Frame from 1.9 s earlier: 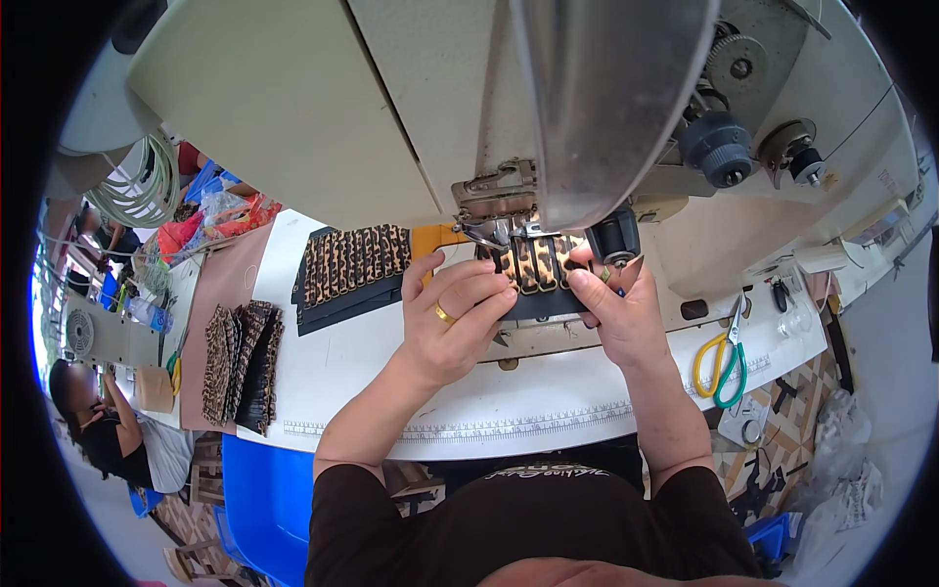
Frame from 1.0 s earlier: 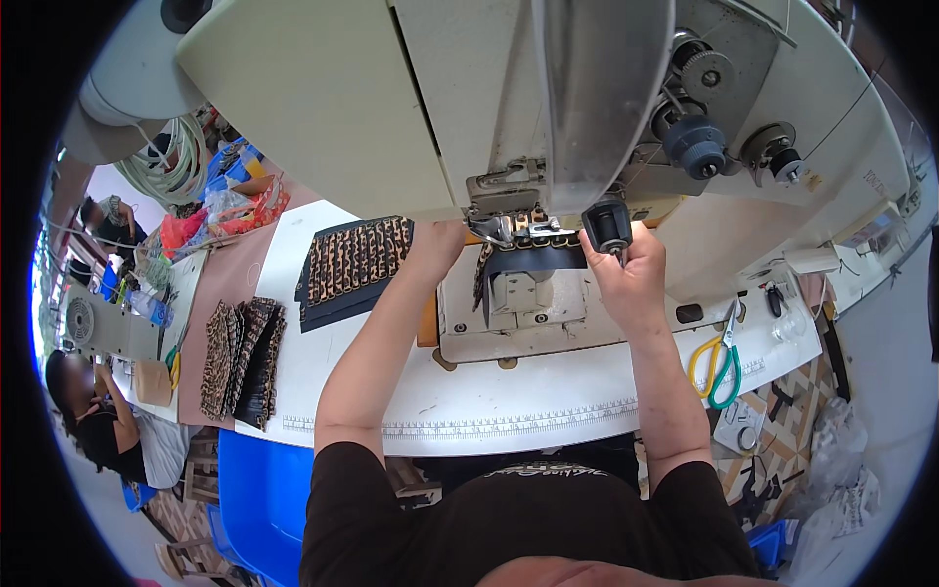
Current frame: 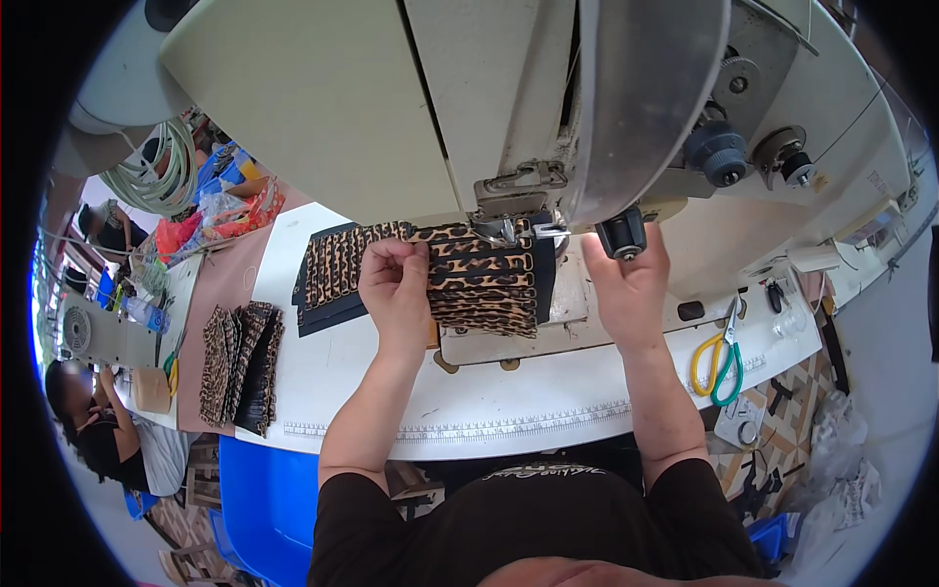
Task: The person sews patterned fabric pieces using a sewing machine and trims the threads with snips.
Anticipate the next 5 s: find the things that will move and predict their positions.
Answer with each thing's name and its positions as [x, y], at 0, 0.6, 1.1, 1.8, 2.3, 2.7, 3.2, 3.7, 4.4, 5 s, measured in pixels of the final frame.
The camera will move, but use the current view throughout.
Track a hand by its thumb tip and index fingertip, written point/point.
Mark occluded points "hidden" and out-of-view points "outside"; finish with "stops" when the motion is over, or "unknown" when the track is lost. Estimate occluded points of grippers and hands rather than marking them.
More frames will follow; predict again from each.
leopard-print strap panel with black backing: [478, 276] [475, 272] [477, 271] [506, 291] [504, 272] [513, 254] [556, 261] [546, 305] [539, 314] [554, 289]
small blue-handled thread snips: hidden hidden hidden [578, 339] [577, 316] [588, 288] [609, 281] [627, 275] [638, 295] [642, 276]
left hand: [418, 248]/[410, 249] [413, 238]/[403, 235] [463, 223]/[464, 203] [483, 284]/[468, 262] [475, 253]/[465, 228] [462, 219]/[468, 202] [458, 170]/[467, 163] [482, 212]/[481, 198] [495, 255]/[496, 242] [506, 329]/[520, 312]
right hand: [595, 243]/[609, 216] [544, 285]/[539, 253] [540, 280]/[540, 245] [556, 352]/[565, 286] [589, 303]/[574, 268] [585, 270]/[590, 252] [631, 233]/[641, 227] [611, 228]/[601, 230] [600, 303]/[589, 268] [606, 275]/[595, 245]

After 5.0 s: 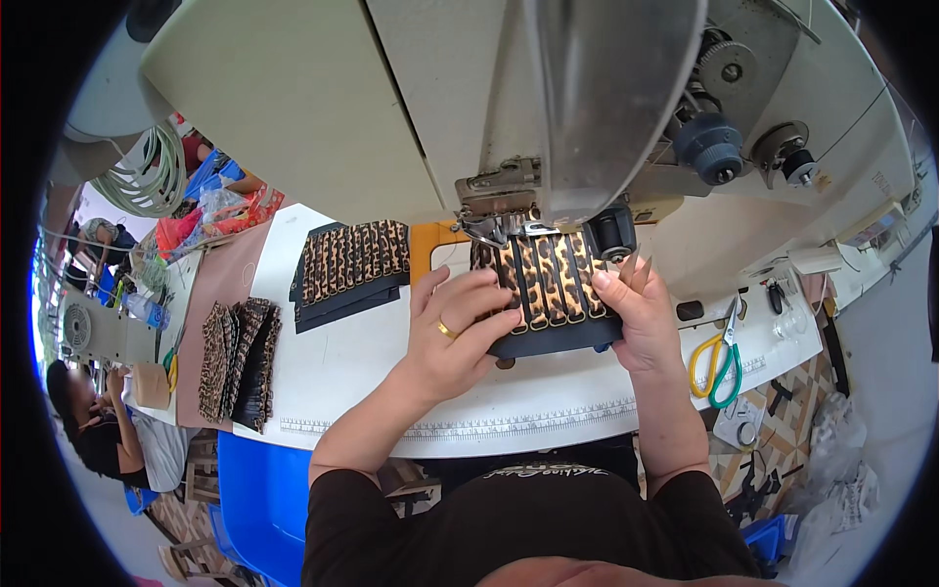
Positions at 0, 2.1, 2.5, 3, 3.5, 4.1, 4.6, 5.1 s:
leopard-print strap panel with black backing: [546, 288] [469, 263] [473, 277] [491, 293] [492, 286] [495, 259] [549, 263] [536, 296]
small blue-handled thread snips: [635, 274] hidden hidden [578, 314] [575, 346] [579, 292] [601, 283] [620, 276]
left hand: [498, 328]/[511, 311] [383, 213]/[381, 213] [466, 234]/[476, 228] [474, 280]/[457, 254] [464, 268]/[445, 239] [438, 214]/[442, 198] [431, 173]/[434, 166] [474, 211]/[476, 200]
right hand: [598, 273]/[588, 243] [539, 267]/[536, 239] [534, 265]/[527, 234] [548, 324]/[572, 261] [576, 328]/[555, 292] [574, 272]/[572, 247] [616, 204]/[617, 203] [594, 243]/[583, 234]

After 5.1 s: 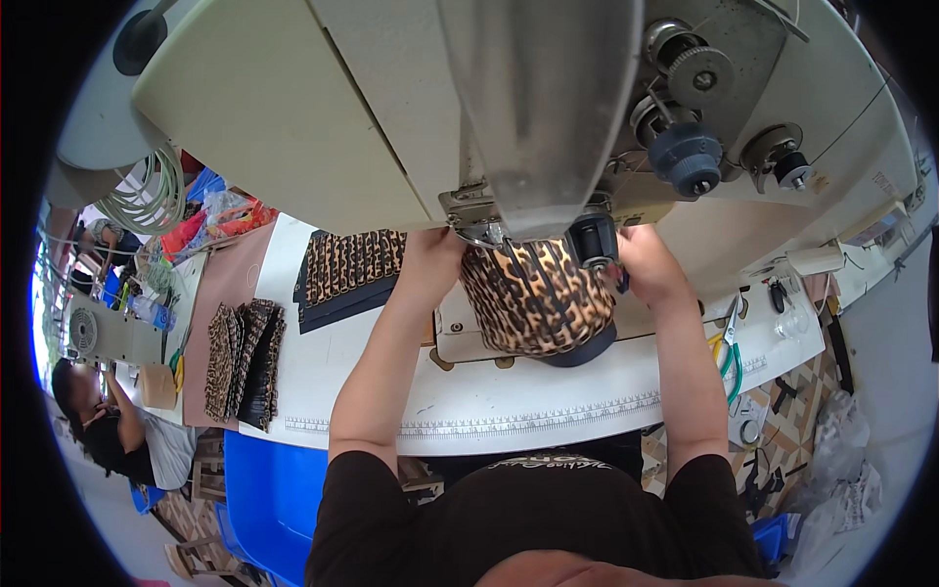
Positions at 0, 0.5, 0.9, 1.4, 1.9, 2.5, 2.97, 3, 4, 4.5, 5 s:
leopard-print strap panel with black backing: [537, 296] [534, 318] [546, 291] [543, 276] [539, 250] [525, 252] [470, 272] [470, 272] [501, 287] [526, 289] [524, 264]
small blue-handled thread snips: [621, 274] [638, 284] [640, 262] [637, 247] [591, 273] hidden hidden hidden [596, 283] [648, 274] [606, 289]
left hand: [473, 212]/[475, 201] [485, 252]/[484, 246] [467, 246]/[457, 224] [495, 320]/[507, 315] [498, 281]/[501, 273] [462, 207]/[462, 197] [420, 258]/[411, 259] [420, 258]/[411, 259] [482, 288]/[470, 258] [485, 289]/[462, 257] [468, 241]/[456, 223]
right hand: [594, 241]/[582, 233] [595, 296]/[587, 263] [603, 269]/[587, 244] [599, 245]/[593, 229] [590, 215]/[586, 203] [593, 244]/[604, 239] [565, 279]/[530, 239] [565, 277]/[530, 237] [590, 264]/[592, 233] [616, 268]/[599, 252] [614, 220]/[604, 215]

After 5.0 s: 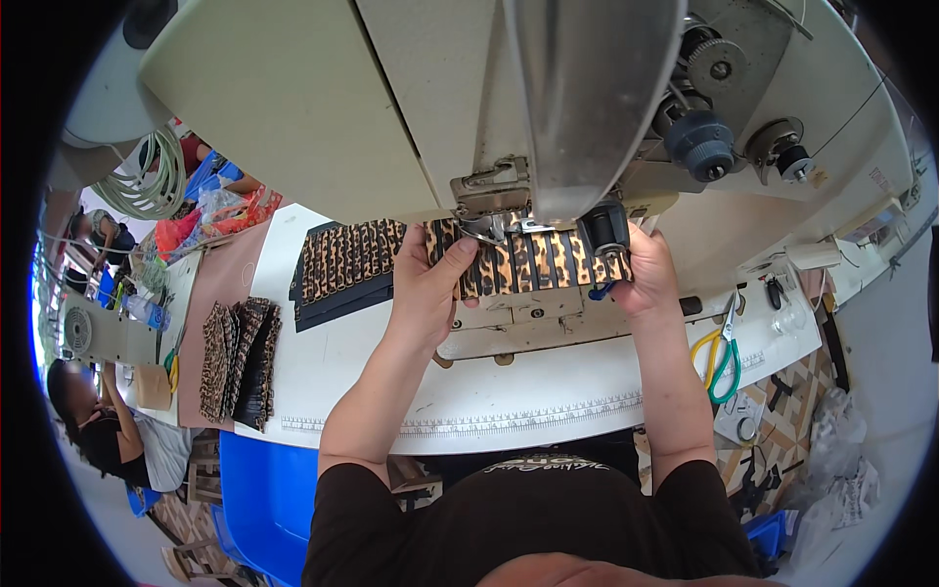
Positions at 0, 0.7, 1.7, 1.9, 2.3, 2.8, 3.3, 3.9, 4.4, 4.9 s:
leopard-print strap panel with black backing: [525, 260] [515, 223] [510, 317] [512, 315] [501, 290] [540, 271] [535, 246] [516, 247] [470, 269] [473, 269]
small blue-handled thread snips: [606, 286] hidden [644, 282] [642, 287] [637, 266] [621, 276] [592, 270] hidden hidden hidden
left hand: [471, 236]/[458, 218] [448, 202]/[459, 194] [442, 330]/[441, 303] [431, 323]/[430, 300] [422, 295]/[397, 260] [490, 300]/[506, 290] [491, 274]/[499, 260] [465, 194]/[468, 178] [415, 241]/[405, 255] [396, 210]/[454, 223]
right hand: [615, 218]/[604, 214] [610, 169]/[606, 157] [609, 287]/[597, 267] [607, 291]/[598, 275] [604, 269]/[594, 253] [602, 233]/[600, 225] [601, 199]/[598, 190] [573, 222]/[590, 244] [561, 273]/[534, 239] [565, 266]/[530, 227]

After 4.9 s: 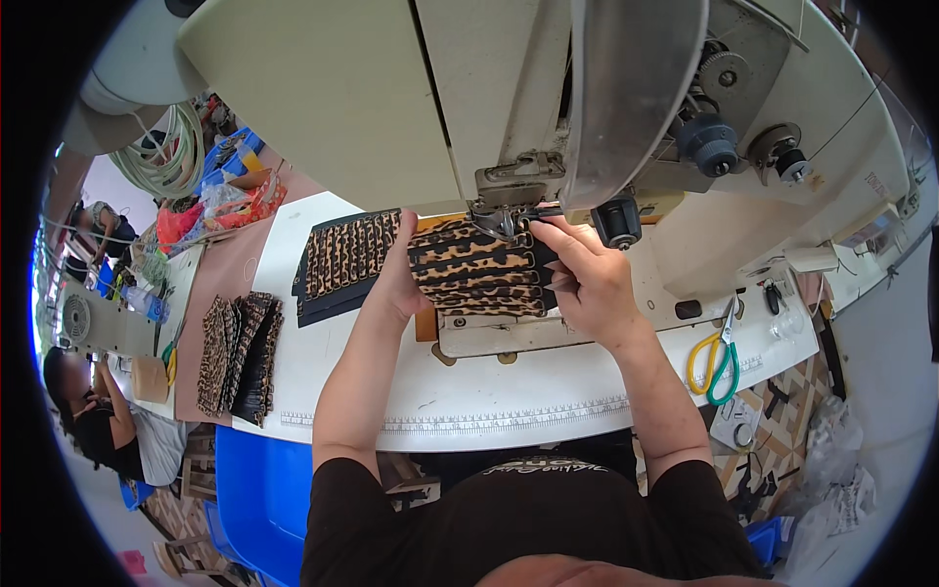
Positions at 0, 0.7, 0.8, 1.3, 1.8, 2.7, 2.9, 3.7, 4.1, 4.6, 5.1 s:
leopard-print strap panel with black backing: [481, 269] [478, 282] [476, 285] [503, 281] [501, 254] [573, 297] [529, 304] [540, 307] [534, 293] [554, 272] [551, 253]
small blue-handled thread snips: hidden [591, 286] [602, 290] [646, 259] hidden hidden [658, 334] [672, 278] [664, 270] [654, 242] [619, 281]
left hand: [406, 209]/[462, 224] [455, 305]/[446, 274] [459, 311]/[444, 278] [470, 309]/[454, 277] [464, 256]/[456, 236] [445, 298]/[484, 278] [443, 316]/[496, 292] [474, 312]/[469, 284] [459, 287]/[454, 258] [499, 306]/[463, 251] [501, 282]/[513, 272]
right hand: [571, 267]/[539, 227] [582, 263]/[591, 232] [583, 265]/[598, 236] [608, 248]/[596, 224] [601, 215]/[596, 209] [623, 365]/[624, 345] [665, 322]/[660, 313] [640, 283]/[636, 267] [635, 271]/[633, 259] [628, 241]/[630, 227] [625, 218]/[623, 209]

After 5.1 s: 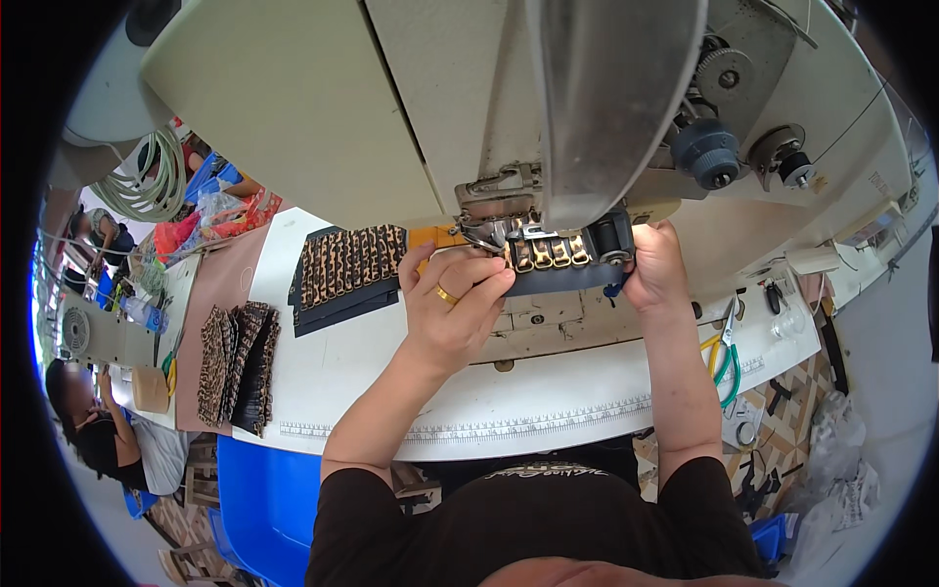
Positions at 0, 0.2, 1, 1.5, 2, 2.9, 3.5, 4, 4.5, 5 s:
leopard-print strap panel with black backing: [546, 258] [543, 248] [473, 270] [474, 274] [473, 268] [496, 301] [499, 293] [502, 289] [493, 294] [497, 268]
small blue-handled thread snips: [616, 285] [612, 272] hidden hidden hidden [628, 278] [640, 263] [649, 251] [603, 306] hidden
left hand: [496, 289]/[507, 280] [497, 279]/[502, 270] [428, 220]/[426, 215] [412, 241]/[411, 256] [416, 216]/[440, 216] [482, 344]/[467, 300] [481, 334]/[468, 296] [485, 334]/[473, 296] [485, 333]/[480, 303] [477, 285]/[477, 270]
right hand: [621, 221]/[619, 211] [614, 198]/[621, 195] [589, 259]/[605, 244] [564, 282]/[537, 245] [566, 278]/[537, 242] [584, 271]/[569, 247] [596, 231]/[597, 234] [616, 227]/[634, 220] [604, 230]/[603, 234] [589, 212]/[588, 208]

